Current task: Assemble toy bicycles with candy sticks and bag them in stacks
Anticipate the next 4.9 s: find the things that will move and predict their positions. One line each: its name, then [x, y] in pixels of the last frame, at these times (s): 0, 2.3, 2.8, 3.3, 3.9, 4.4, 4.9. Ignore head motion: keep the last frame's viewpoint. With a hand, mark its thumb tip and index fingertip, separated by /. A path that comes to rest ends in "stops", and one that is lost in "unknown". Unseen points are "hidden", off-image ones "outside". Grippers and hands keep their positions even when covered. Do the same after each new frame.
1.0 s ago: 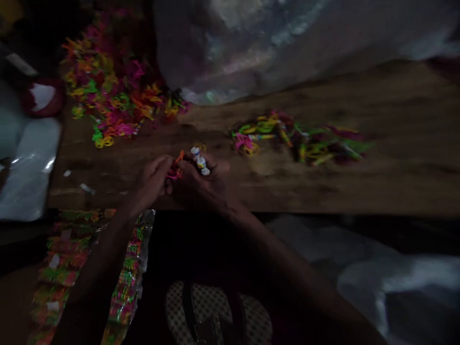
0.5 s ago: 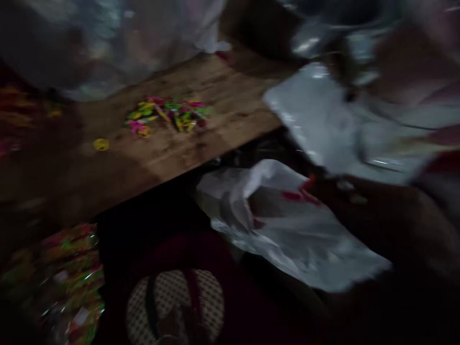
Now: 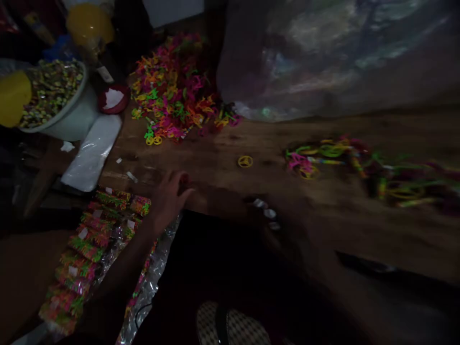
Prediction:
bunch of candy sticks: [266, 213] [227, 135] [225, 161] hidden [249, 156] [203, 157] [223, 157]
pink and red toy bicycle: hidden hidden hidden hidden [170, 148] [187, 150] [201, 147]
yellow toy bicycle: hidden hidden hidden hidden [160, 144] [182, 146] [162, 140]
striped candy stick: hidden hidden [189, 142] [195, 144] [202, 146] stops
left hand: [189, 187]/[188, 176] [182, 135]/[177, 131] [184, 149]/[186, 141] unknown
right hand: [267, 218]/[249, 207] [221, 137]/[219, 135] [220, 161]/[221, 159] unknown

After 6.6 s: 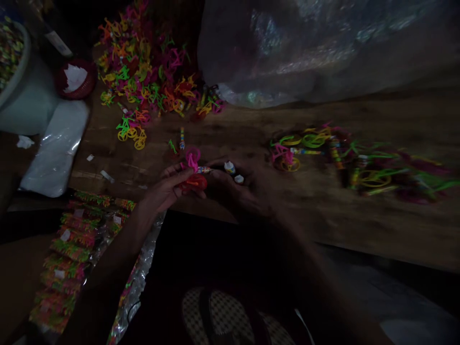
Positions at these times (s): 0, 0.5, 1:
bunch of candy sticks: [234, 172] [248, 172] [244, 171]
pink and red toy bicycle: [194, 172] [206, 174] [208, 172]
single candy stick: [204, 170] [215, 175] [215, 173]
left hand: [200, 171]/[197, 174] [213, 178]/[209, 178] [218, 174]/[211, 173]
right hand: [209, 175]/[203, 173] [224, 176]/[215, 174] [217, 178]/[222, 185]

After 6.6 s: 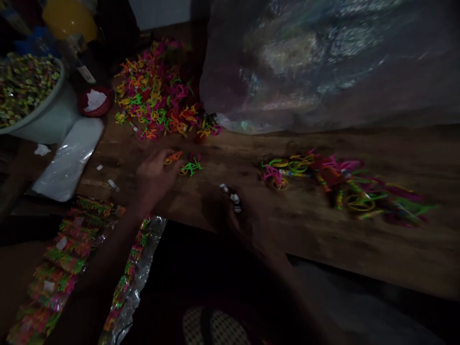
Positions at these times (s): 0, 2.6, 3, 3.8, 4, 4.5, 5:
bunch of candy sticks: [231, 196] [237, 192] [239, 192] [252, 207] [255, 212] [280, 230] [250, 223]
orange toy bicycle with pink wheels: [172, 158] [197, 175] [193, 172] [217, 197] [219, 201] [231, 203] [218, 203]
left hand: [175, 160]/[168, 152] [177, 174]/[200, 157] [188, 174]/[190, 169] [219, 198]/[220, 196] [221, 203]/[224, 202] [228, 210]/[226, 209] [233, 208]/[229, 210]
right hand: [226, 201]/[221, 188] [228, 191]/[221, 184] [229, 192]/[221, 184] [229, 204]/[217, 196] [230, 208]/[218, 202] [204, 199]/[190, 191] [231, 223]/[219, 212]

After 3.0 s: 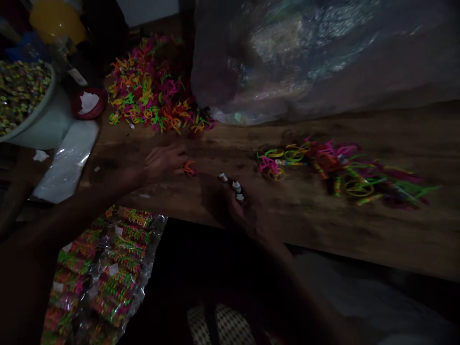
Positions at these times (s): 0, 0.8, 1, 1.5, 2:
bunch of candy sticks: [234, 186] [246, 200] [249, 204] [273, 221] [243, 215]
orange toy bicycle with pink wheels: [188, 169] [211, 192] [214, 196] [224, 197] [212, 198]
left hand: [184, 171]/[186, 166] [213, 192]/[215, 191] [216, 198]/[219, 196] [221, 204]/[219, 203] [227, 202]/[224, 204]
right hand: [224, 186]/[217, 179] [223, 198]/[213, 191] [224, 202]/[214, 197] [198, 195]/[186, 188] [224, 217]/[213, 206]

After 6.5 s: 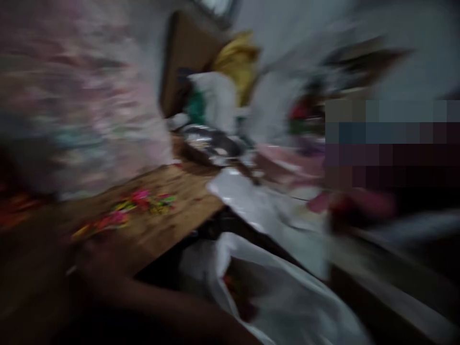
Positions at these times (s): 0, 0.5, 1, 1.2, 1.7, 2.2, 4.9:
bunch of candy sticks: hidden [79, 288] [84, 272] [86, 265] [104, 236] [110, 241] [133, 242]
green toy bicycle: hidden outside outside outside [70, 257] [73, 252] [106, 246]

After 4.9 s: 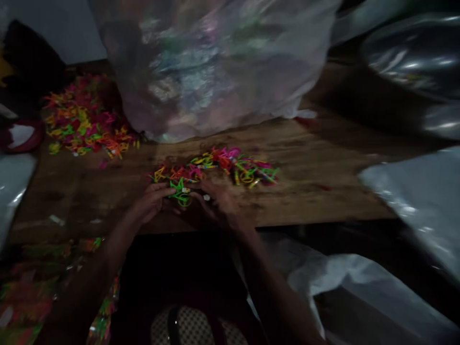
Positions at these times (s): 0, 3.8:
left hand: [180, 193]/[180, 193] [86, 153]/[89, 152]

